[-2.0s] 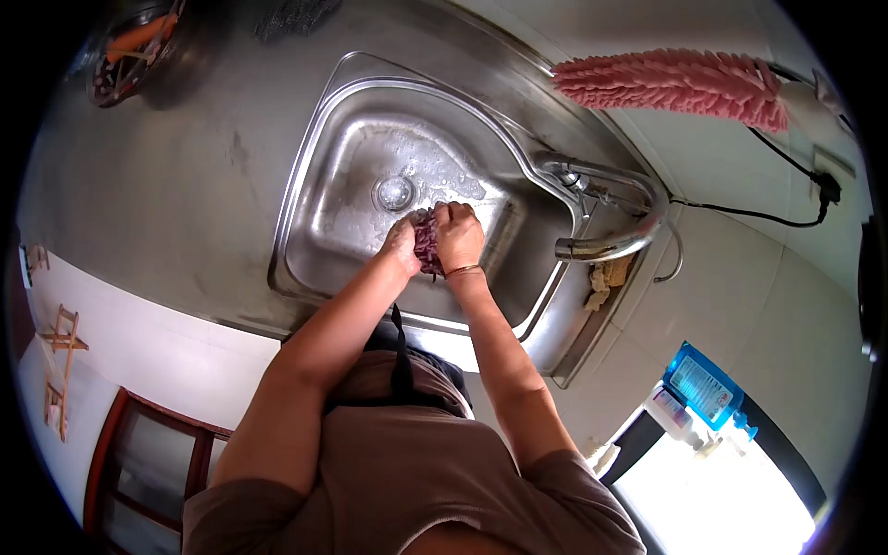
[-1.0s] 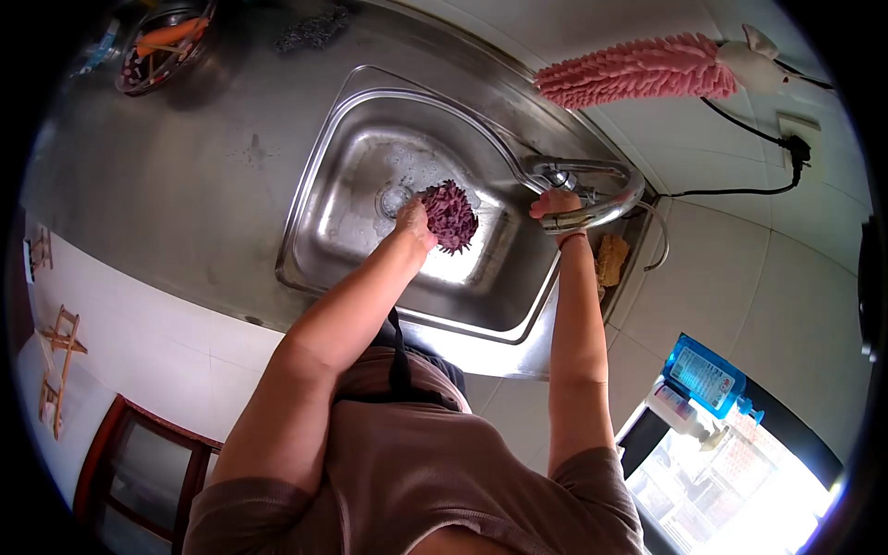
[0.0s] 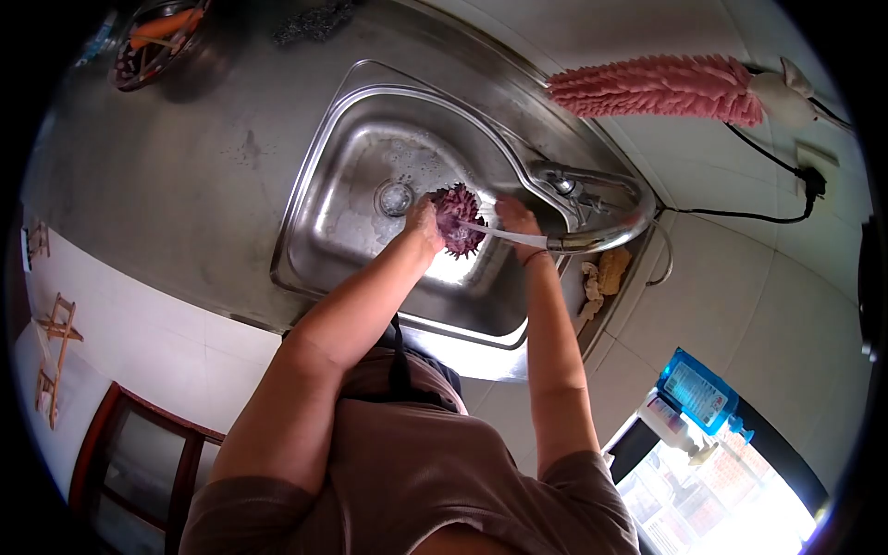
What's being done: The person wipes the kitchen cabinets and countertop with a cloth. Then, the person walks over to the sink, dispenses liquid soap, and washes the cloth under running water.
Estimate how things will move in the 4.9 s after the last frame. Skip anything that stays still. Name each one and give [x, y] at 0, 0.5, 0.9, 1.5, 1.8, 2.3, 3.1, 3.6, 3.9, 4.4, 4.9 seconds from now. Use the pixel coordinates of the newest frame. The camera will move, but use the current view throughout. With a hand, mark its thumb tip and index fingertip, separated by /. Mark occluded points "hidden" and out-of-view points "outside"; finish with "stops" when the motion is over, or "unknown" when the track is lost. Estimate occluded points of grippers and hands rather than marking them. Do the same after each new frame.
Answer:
purple chenille cloth: [458, 221] [433, 216] [432, 212] [436, 225] [433, 206] [434, 222] [447, 216] [447, 231] [438, 229] [446, 220] [449, 236]
left hand: [434, 189]/[453, 189] [402, 191]/[418, 197] [423, 203]/[437, 202] [420, 200]/[439, 202] [422, 189]/[436, 194] [422, 191]/[438, 196] [431, 197]/[444, 199] [450, 201]/[457, 209] [437, 204]/[449, 210] [410, 177]/[411, 181] [440, 205]/[454, 211]
right hand: [501, 216]/[500, 207] [446, 205]/[449, 203] [419, 211]/[432, 209] [451, 189]/[455, 199] [425, 206]/[434, 210] [446, 198]/[455, 206] [477, 198]/[469, 189] [460, 206]/[463, 209] [443, 210]/[452, 210] [459, 205]/[460, 203] [465, 208]/[468, 216]

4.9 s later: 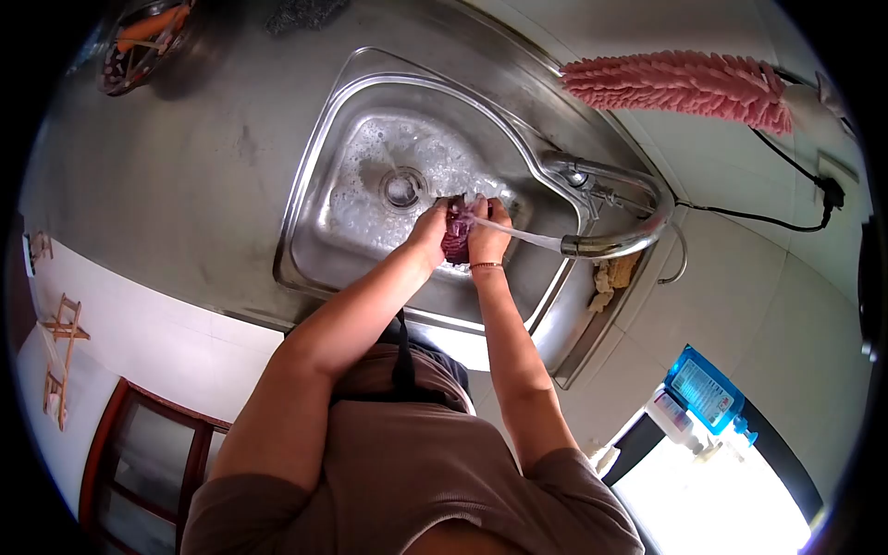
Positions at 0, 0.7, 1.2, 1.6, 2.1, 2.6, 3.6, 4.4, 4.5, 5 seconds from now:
purple chenille cloth: [457, 229] [460, 214] [444, 226] [442, 220] [445, 219] [433, 219] [458, 213] [445, 205] [441, 221] [459, 223]
left hand: [447, 197]/[462, 203] [437, 176]/[440, 176] [446, 195]/[459, 202] [435, 191]/[450, 197] [443, 191]/[459, 198] [439, 183]/[443, 198] [430, 166]/[432, 169] [440, 181]/[451, 191] [444, 187]/[453, 194] [455, 179]/[465, 191]
right hand: [473, 201]/[477, 209] [475, 199]/[472, 188] [451, 201]/[458, 200] [450, 198]/[460, 195] [468, 220]/[477, 199] [438, 223]/[445, 219] [479, 200]/[481, 191] [421, 232]/[431, 234] [450, 205]/[457, 213] [484, 199]/[485, 205]

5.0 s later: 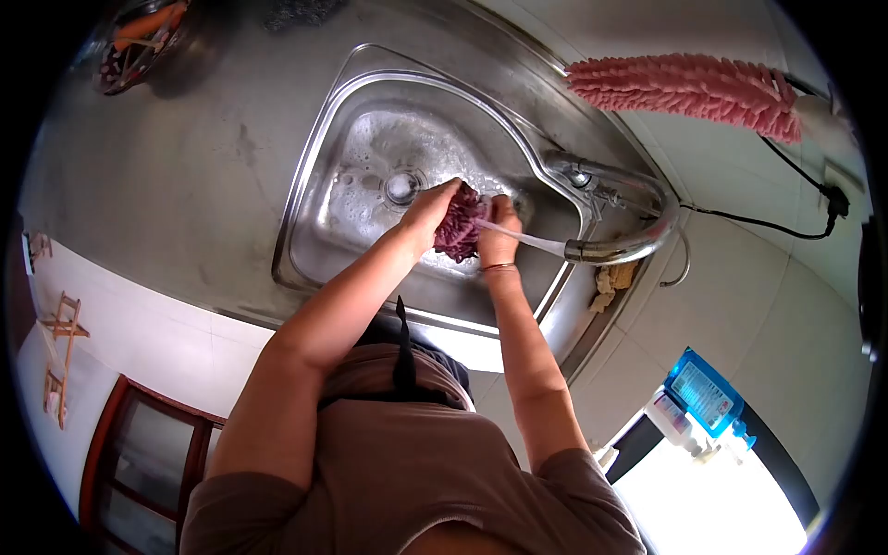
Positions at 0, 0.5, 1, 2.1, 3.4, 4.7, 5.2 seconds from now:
purple chenille cloth: [461, 223] [450, 208] [461, 225] [448, 207] [447, 204] [438, 217] [442, 196]
left hand: [456, 179]/[467, 191] [445, 179]/[450, 192] [461, 186]/[466, 199] [444, 194]/[455, 202] [445, 181]/[453, 186] [430, 191]/[451, 197] [444, 187]/[451, 196]
right hand: [486, 199]/[487, 205] [447, 222]/[453, 221] [486, 200]/[484, 209] [431, 222]/[440, 222] [439, 215]/[448, 220] [411, 237]/[431, 229] [427, 218]/[438, 221]

